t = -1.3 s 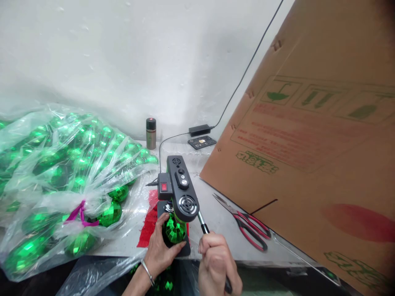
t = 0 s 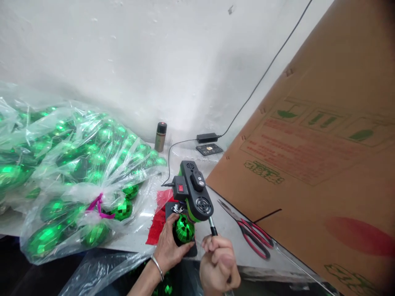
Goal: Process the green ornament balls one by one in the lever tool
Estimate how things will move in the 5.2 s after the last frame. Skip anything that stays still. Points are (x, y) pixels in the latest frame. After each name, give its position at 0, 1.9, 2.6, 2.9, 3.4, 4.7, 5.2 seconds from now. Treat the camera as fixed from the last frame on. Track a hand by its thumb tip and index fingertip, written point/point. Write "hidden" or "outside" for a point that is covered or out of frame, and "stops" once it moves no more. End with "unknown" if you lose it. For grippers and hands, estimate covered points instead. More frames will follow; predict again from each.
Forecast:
green faceted ornament ball: (130, 192) (138, 189) (169, 217) (176, 226) (181, 229) (183, 231) (183, 232)
metal lever with black grip: (216, 238) (221, 231) (231, 229) (230, 231) (229, 231) (226, 236) (224, 236)
left hand: (187, 244)/(178, 219) (141, 191)/(136, 186) (165, 210)/(158, 207) (178, 232)/(164, 214) (181, 240)/(172, 216) (184, 242)/(175, 218) (185, 243)/(175, 218)
right hand: (229, 256)/(209, 269) (227, 239)/(216, 264) (237, 226)/(226, 254) (235, 228)/(224, 253) (235, 230)/(225, 255) (233, 240)/(222, 265) (233, 244)/(219, 266)

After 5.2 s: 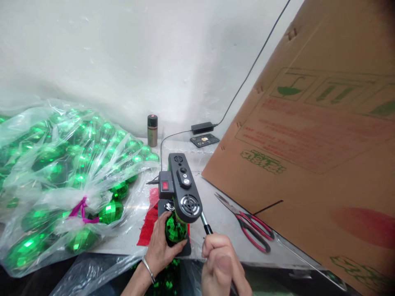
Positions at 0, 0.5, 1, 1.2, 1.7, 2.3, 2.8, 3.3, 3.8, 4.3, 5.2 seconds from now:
green faceted ornament ball: (119, 191) (119, 191) (119, 191) (119, 191) (119, 191) (119, 191) (119, 191) (119, 191) (127, 185) (143, 221) (144, 223)
right hand: (220, 249)/(205, 273) (221, 251)/(204, 273) (218, 252)/(203, 270) (216, 251)/(202, 268) (225, 254)/(204, 271) (214, 259)/(195, 268) (226, 231)/(207, 257) (218, 235)/(209, 267) (215, 238)/(205, 265) (220, 242)/(207, 271) (218, 243)/(207, 271)

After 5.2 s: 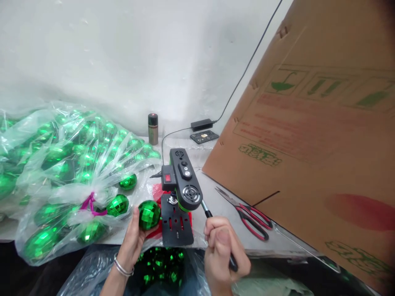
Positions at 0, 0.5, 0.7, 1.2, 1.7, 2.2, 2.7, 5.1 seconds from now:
green faceted ornament ball: (149, 215) (169, 216) (175, 219) (179, 224) (179, 218) (178, 218) (178, 219) hidden
left hand: (143, 204)/(147, 205) (173, 221)/(162, 205) (178, 228)/(166, 207) (179, 235)/(169, 211) (181, 225)/(173, 206) stops
right hand: (218, 227)/(208, 252) (222, 214)/(212, 242) (221, 216)/(211, 242) (219, 219)/(210, 243) (220, 224)/(210, 249) (219, 234)/(208, 256) (215, 237)/(206, 255) unknown

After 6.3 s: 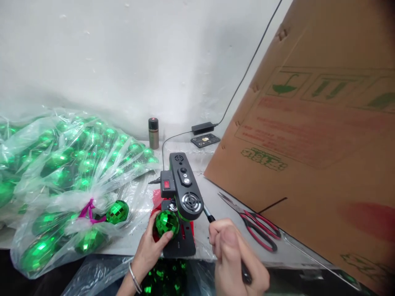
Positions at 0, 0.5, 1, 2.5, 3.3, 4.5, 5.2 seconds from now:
green faceted ornament ball: (167, 224) (172, 229) (166, 221) (180, 229) (180, 229) (181, 227) (179, 230)
metal lever with black grip: (218, 230) (218, 232) (219, 232) (216, 235) (214, 238) (214, 240) (217, 232)
left hand: (169, 228)/(161, 211) (175, 237)/(164, 214) (167, 221)/(162, 208) (184, 240)/(174, 213) (185, 240)/(175, 213) (188, 240)/(177, 212) (185, 241)/(174, 214)
right hand: (224, 226)/(208, 252) (223, 230)/(209, 255) (223, 230)/(210, 260) (221, 241)/(208, 268) (223, 254)/(207, 267) (222, 252)/(206, 270) (225, 231)/(213, 263)

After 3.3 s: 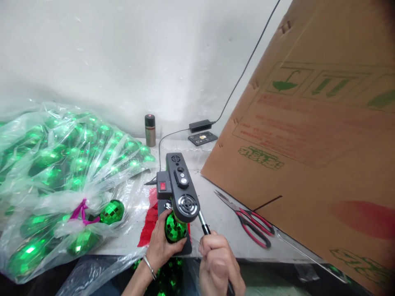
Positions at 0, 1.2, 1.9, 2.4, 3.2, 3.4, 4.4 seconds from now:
green faceted ornament ball: (112, 212) (112, 212) (112, 212) (110, 212) (148, 221) (157, 223) (170, 221)
left hand: (181, 238)/(171, 211) (184, 238)/(173, 210) (181, 239)/(170, 212) (119, 223)/(129, 211) unknown
right hand: (219, 256)/(202, 268) (218, 254)/(202, 271) (221, 232)/(209, 265) (214, 244)/(203, 273) (220, 230)/(209, 267) (221, 229)/(209, 265) (218, 236)/(204, 263)

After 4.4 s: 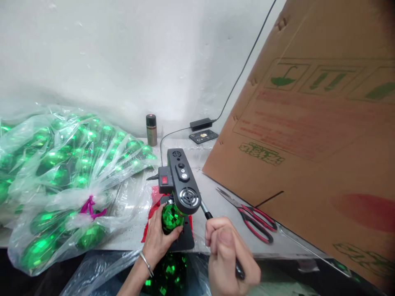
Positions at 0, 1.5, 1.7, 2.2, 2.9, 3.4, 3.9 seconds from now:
green faceted ornament ball: (172, 217) (175, 219) (179, 225) stops
left hand: (177, 226)/(166, 205) (176, 229)/(166, 209) (180, 232)/(171, 211) stops
right hand: (218, 227)/(206, 253) (221, 224)/(210, 256) (222, 222)/(207, 250) (219, 238)/(207, 263) (221, 242)/(204, 261) (219, 242)/(204, 259) (218, 243)/(204, 260)

